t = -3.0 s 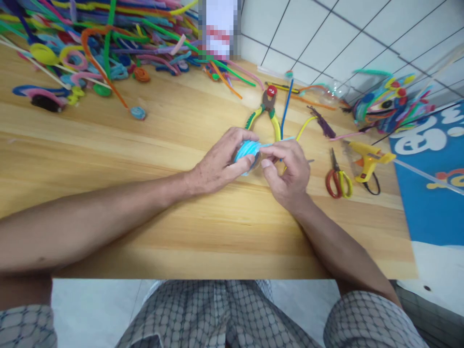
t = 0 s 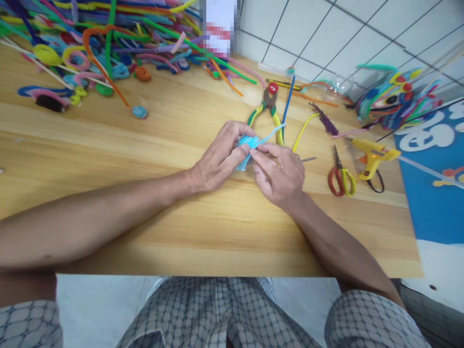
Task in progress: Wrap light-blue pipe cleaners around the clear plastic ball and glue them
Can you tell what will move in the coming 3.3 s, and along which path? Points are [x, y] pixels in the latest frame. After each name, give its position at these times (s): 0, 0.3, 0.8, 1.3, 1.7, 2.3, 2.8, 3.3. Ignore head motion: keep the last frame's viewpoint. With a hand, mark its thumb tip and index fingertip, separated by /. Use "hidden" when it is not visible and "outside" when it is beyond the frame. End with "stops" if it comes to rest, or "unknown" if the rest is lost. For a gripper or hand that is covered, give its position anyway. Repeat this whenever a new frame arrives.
left hand: [248, 148]/[255, 140] [255, 163]/[256, 139] [252, 165]/[259, 138] [253, 167]/[260, 139] [248, 161]/[260, 140] [252, 166]/[259, 138] stops

